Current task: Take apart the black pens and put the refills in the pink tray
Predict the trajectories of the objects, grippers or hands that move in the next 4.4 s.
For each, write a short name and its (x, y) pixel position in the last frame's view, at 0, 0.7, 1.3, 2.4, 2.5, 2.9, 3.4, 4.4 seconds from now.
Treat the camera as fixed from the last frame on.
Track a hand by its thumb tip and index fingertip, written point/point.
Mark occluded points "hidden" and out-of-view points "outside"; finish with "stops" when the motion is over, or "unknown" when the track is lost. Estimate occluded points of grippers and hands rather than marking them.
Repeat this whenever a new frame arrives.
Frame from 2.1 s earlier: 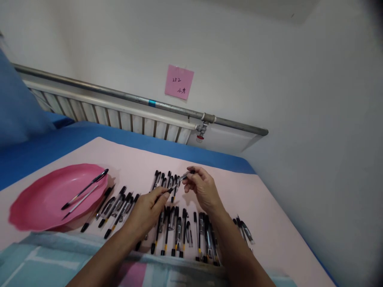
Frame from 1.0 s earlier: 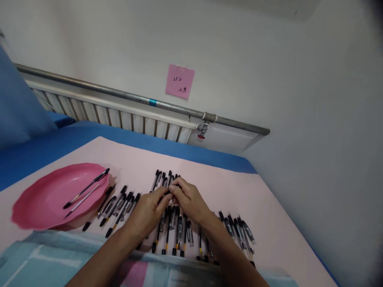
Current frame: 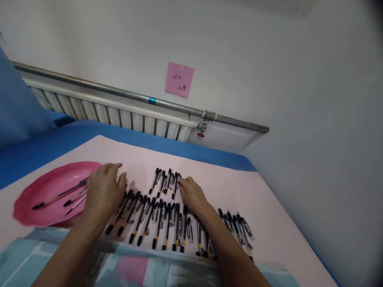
black pen: (175, 186) (175, 182) (182, 182) (152, 188) (158, 188) (162, 186) (169, 192) (166, 187)
thin black pen refill: hidden hidden hidden (185, 182) (187, 182) (183, 178) (188, 169) (179, 170)
left hand: (124, 172)/(121, 165) (143, 181)/(144, 176) (149, 184)/(150, 180) (160, 184)/(158, 193) (162, 186)/(159, 196) (164, 189)/(161, 200) (173, 196)/(173, 202) (169, 191)/(171, 195)
right hand: (181, 186)/(178, 184) (176, 187)/(177, 188) (188, 191)/(186, 190) (191, 192)/(187, 188) (192, 193)/(188, 188) (187, 185)/(185, 181) (186, 173)/(188, 173) (179, 177)/(178, 175)

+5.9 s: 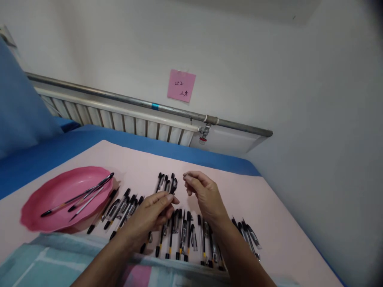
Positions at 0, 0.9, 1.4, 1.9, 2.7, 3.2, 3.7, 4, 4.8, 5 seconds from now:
clear pen cap with black clip: hidden hidden hidden hidden hidden hidden (194, 189) (191, 184) (179, 183) (191, 176)
right hand: (187, 177)/(183, 177) (178, 182)/(177, 184) (177, 183)/(175, 184) (178, 183)/(175, 183) (177, 185)/(174, 185) (176, 185)/(172, 186) (197, 183)/(197, 186) (195, 186)/(194, 187) (179, 187)/(182, 186) (189, 178)/(191, 179)

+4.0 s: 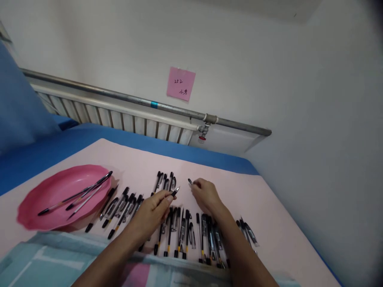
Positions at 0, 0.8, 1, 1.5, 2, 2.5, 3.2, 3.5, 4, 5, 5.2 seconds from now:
black pen: (172, 195) (167, 193) (168, 194) (166, 193) (158, 188) (58, 209) (72, 199) stops
black pen: (171, 181) (171, 181) (171, 181) (171, 181) (171, 181) (171, 181) (173, 181) (176, 181) (154, 191) (154, 188) (155, 188)
clear pen cap with black clip: (190, 183) (178, 182) (190, 174) (174, 186) (164, 184) hidden hidden hidden hidden hidden hidden
left hand: (174, 196)/(176, 202) (172, 195)/(173, 199) (172, 197)/(174, 201) (172, 198)/(172, 187) (159, 188)/(162, 178) (105, 173)/(95, 167) (144, 187)/(143, 178) (143, 188)/(143, 179) (155, 186)/(157, 185) (161, 189)/(159, 196) (162, 192)/(160, 199)
right hand: (193, 185)/(193, 185) (178, 186)/(181, 184) (187, 176)/(190, 177) (172, 189)/(176, 188) (173, 184)/(173, 185) (179, 190)/(173, 185) (172, 191)/(171, 190) (182, 192)/(178, 191) (173, 192)/(170, 191) (185, 194)/(181, 192) (184, 191)/(180, 185)

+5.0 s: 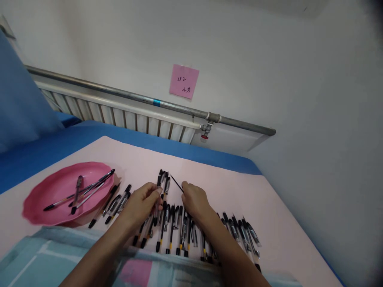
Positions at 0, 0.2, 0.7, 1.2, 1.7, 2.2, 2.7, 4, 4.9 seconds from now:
black pen: (159, 186) (160, 186) (170, 196) (170, 195) (170, 195) (166, 191) stops
clear pen cap with black clip: (176, 182) (176, 182) (176, 182) (176, 182) (176, 182) (176, 182) (187, 180) hidden hidden
thin black pen refill: (177, 184) (180, 177) (190, 171) (190, 173) (192, 171) (172, 184) hidden hidden hidden
left hand: (163, 187)/(162, 195) (165, 190)/(163, 197) (170, 201)/(169, 207) (170, 201)/(171, 205) (169, 201)/(172, 203) (167, 196)/(168, 200) (169, 193)/(173, 193) (168, 191)/(170, 196) (170, 193)/(172, 199)
right hand: (187, 193)/(183, 190) (186, 190)/(182, 184) (183, 180)/(185, 181) (184, 180)/(185, 181) (181, 181)/(183, 184) (193, 177)/(191, 180) (190, 181)/(187, 177) (185, 177)/(182, 177) (176, 183)/(173, 181)

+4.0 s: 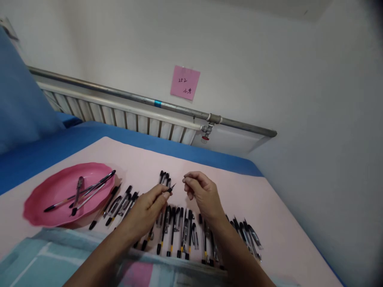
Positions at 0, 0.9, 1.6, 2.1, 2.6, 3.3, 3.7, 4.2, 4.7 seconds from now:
left hand: (169, 192)/(171, 198) (171, 194)/(173, 201) (169, 192)/(167, 212) (171, 195)/(172, 203) (171, 195)/(169, 213) (171, 195)/(171, 211) (173, 197)/(174, 208) (174, 201)/(168, 209) (172, 200)/(172, 205)
right hand: (186, 178)/(183, 179) (177, 185)/(174, 183) (176, 189)/(172, 185) (176, 187)/(171, 185) (175, 187)/(173, 187) (175, 188)/(173, 186) (175, 188)/(171, 188) (176, 183)/(180, 190) (177, 183)/(180, 190)

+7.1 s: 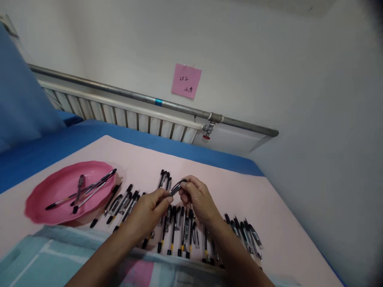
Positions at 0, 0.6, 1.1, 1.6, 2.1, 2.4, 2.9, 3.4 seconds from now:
black pen: (171, 194) (143, 177) (66, 201) stops
black pen: (166, 180) (166, 180) (167, 182) (172, 182) (156, 192) (157, 192) (147, 181) (156, 183)
clear pen cap with black clip: (178, 187) (151, 168) hidden hidden hidden hidden hidden hidden
clear pen cap with black clip: (169, 183) (169, 183) (173, 184) (176, 185) (179, 185) (183, 192) hidden hidden
left hand: (171, 198)/(171, 205) (144, 180)/(143, 182) (125, 174)/(120, 168) (155, 191)/(156, 188) (159, 192)/(161, 190) (162, 190)/(164, 192) (156, 180)/(157, 185) (163, 184)/(162, 192)
right hand: (182, 183)/(181, 186) (179, 182)/(177, 182) (166, 198)/(162, 193) (182, 195)/(177, 194) (188, 191)/(183, 192) (187, 185)/(184, 188) (178, 189)/(175, 189) (181, 191)/(181, 193)

